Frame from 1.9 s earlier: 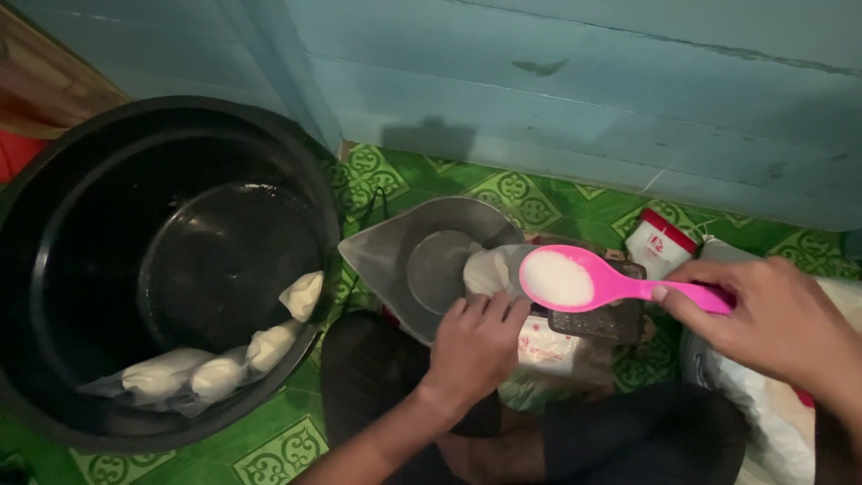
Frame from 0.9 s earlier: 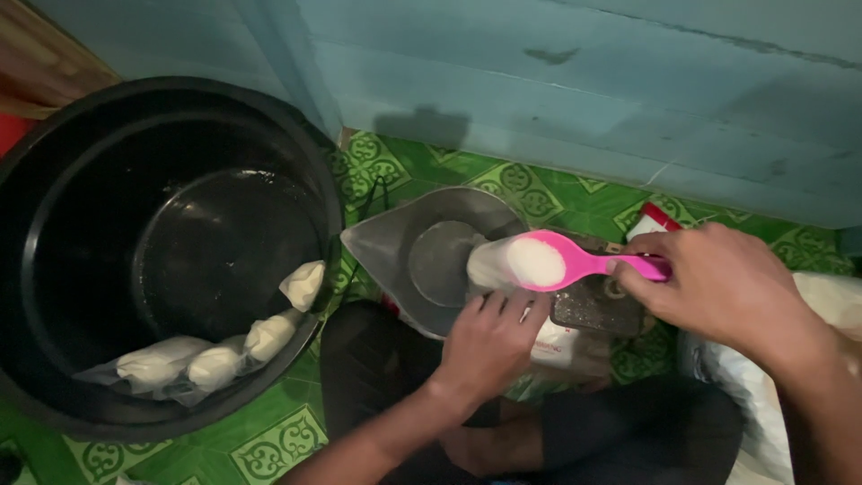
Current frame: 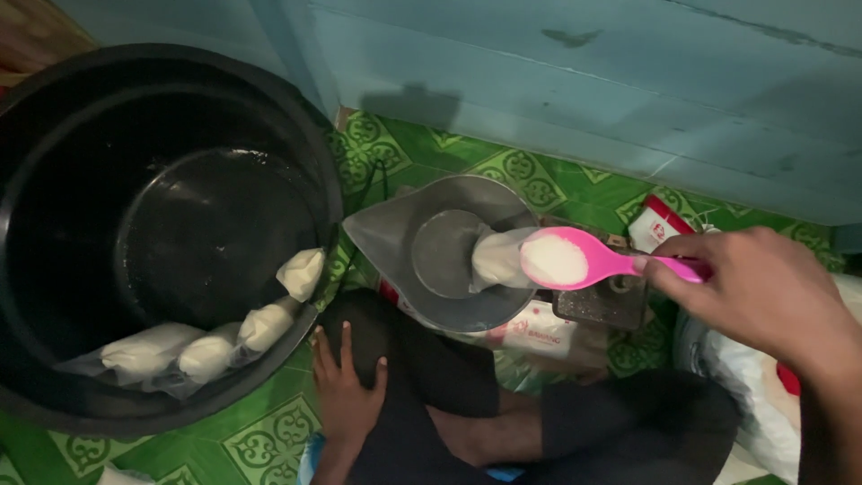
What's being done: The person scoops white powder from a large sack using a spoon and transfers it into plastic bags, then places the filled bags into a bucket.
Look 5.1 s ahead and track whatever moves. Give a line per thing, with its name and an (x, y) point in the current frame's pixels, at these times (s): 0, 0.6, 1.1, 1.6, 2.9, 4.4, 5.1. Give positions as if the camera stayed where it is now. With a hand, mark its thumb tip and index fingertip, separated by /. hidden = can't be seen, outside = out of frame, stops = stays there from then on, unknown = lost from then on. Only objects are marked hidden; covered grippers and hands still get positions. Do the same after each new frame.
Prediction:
pink plastic spoon: (609, 263) (613, 258) (617, 255) (617, 256) (619, 255) (629, 259) (631, 261)
right hand: (658, 270)/(682, 261) (655, 268)/(692, 259) (657, 265)/(693, 258) (657, 265)/(697, 255) (666, 264)/(699, 261) (671, 268)/(705, 264) (670, 267)/(705, 265)

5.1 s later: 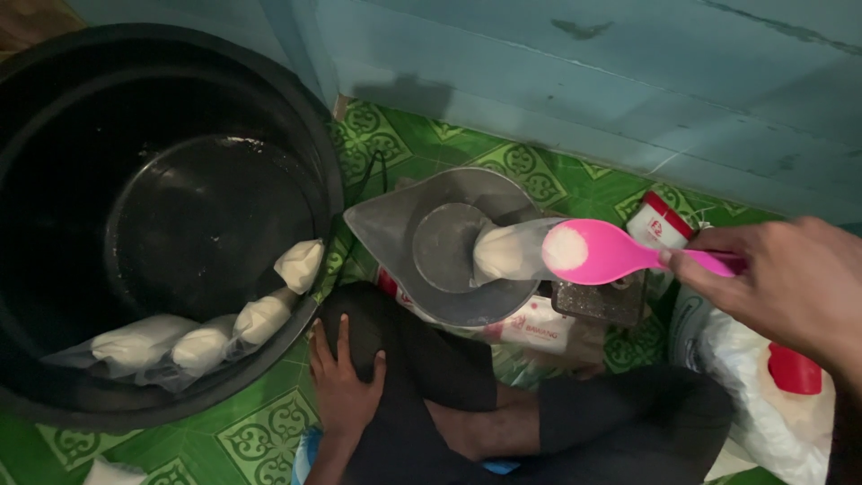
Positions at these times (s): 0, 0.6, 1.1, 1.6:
pink plastic spoon: (636, 256) (625, 254) (611, 249) (648, 264)
right hand: (676, 262)/(709, 261) (655, 264)/(716, 291) (646, 271)/(715, 297) (705, 286)/(725, 282)

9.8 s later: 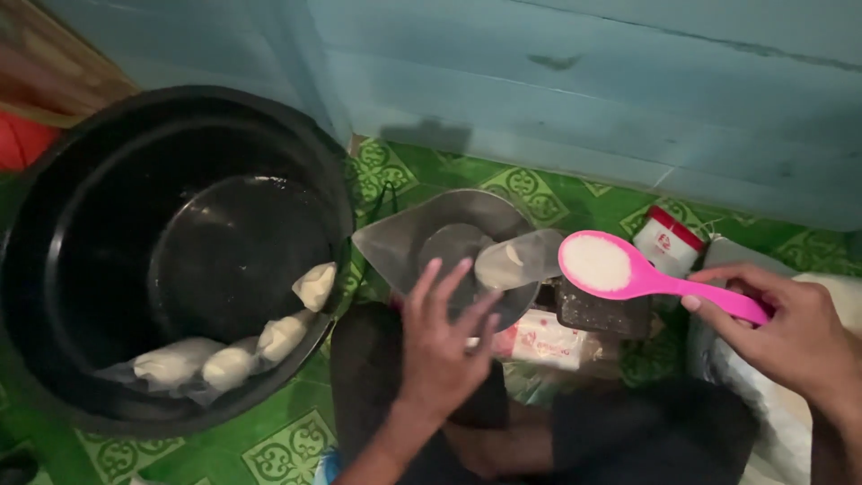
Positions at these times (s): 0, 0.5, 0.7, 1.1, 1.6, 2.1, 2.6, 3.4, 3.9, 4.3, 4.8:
pink plastic spoon: (652, 279) (646, 264) (637, 260) (620, 251) (581, 255) (587, 264) (595, 260) (596, 264) (599, 265) (603, 264) (610, 264)
clear plastic bag of white powder: (515, 261) (516, 249) (515, 251) (505, 254) (488, 255) (489, 262) stops
left hand: (493, 319)/(499, 291) (531, 279)/(530, 272) (532, 283)/(527, 282) (535, 287)/(529, 289) (546, 291)/(543, 282) (400, 385)/(389, 364) (388, 387)/(352, 355) stops
right hand: (701, 308)/(703, 284) (692, 289)/(699, 263) (684, 280)/(686, 252) (658, 267)/(669, 239) (623, 273)/(623, 242) (633, 282)/(647, 257) (628, 280)/(653, 262) (632, 281)/(646, 263) (636, 279)/(653, 264) (641, 280)/(661, 267) (649, 280)/(666, 268)

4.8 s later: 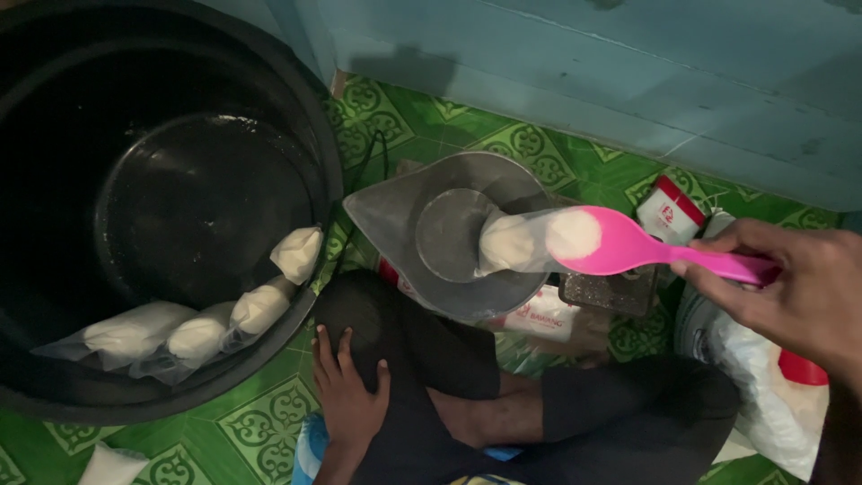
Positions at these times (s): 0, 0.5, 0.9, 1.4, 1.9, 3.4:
right hand: (697, 270)/(717, 258) (701, 270)/(720, 256) (702, 272)/(717, 253) (699, 273)/(716, 255) (701, 274)/(721, 262) (686, 285)/(704, 289)

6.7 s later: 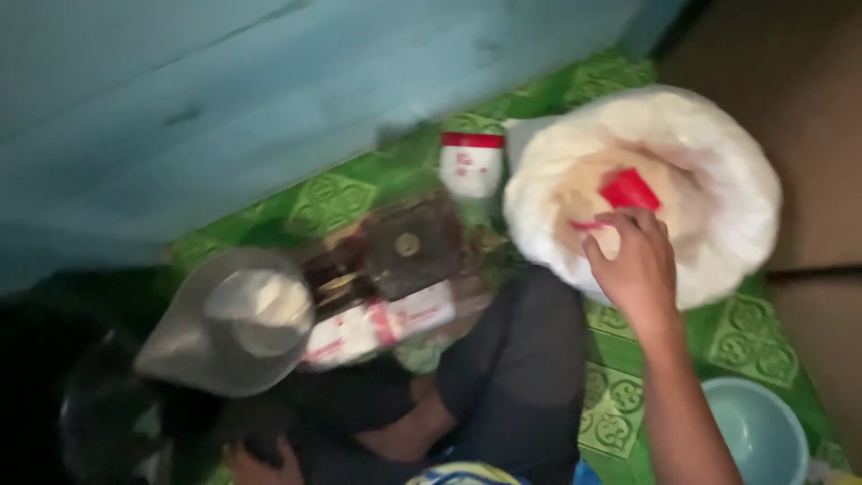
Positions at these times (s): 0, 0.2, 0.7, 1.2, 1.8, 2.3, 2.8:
pink plastic spoon: (593, 226) (615, 229) stops
clear plastic bag of white powder: (263, 299) (263, 299) (263, 299) (283, 308) (257, 318) (296, 295) (288, 301)
left hand: (283, 439)/(241, 440) (288, 444)/(249, 440) (268, 413)/(238, 397) (289, 346)/(275, 337) (255, 355)/(254, 341) (282, 314)/(269, 306) (255, 320)/(258, 309)
right hand: (591, 242)/(600, 222) (505, 280)/(509, 259) (284, 308)/(288, 270) (302, 269)/(306, 262) (265, 286)/(261, 280) (304, 288)/(307, 278) (303, 293)/(304, 283)

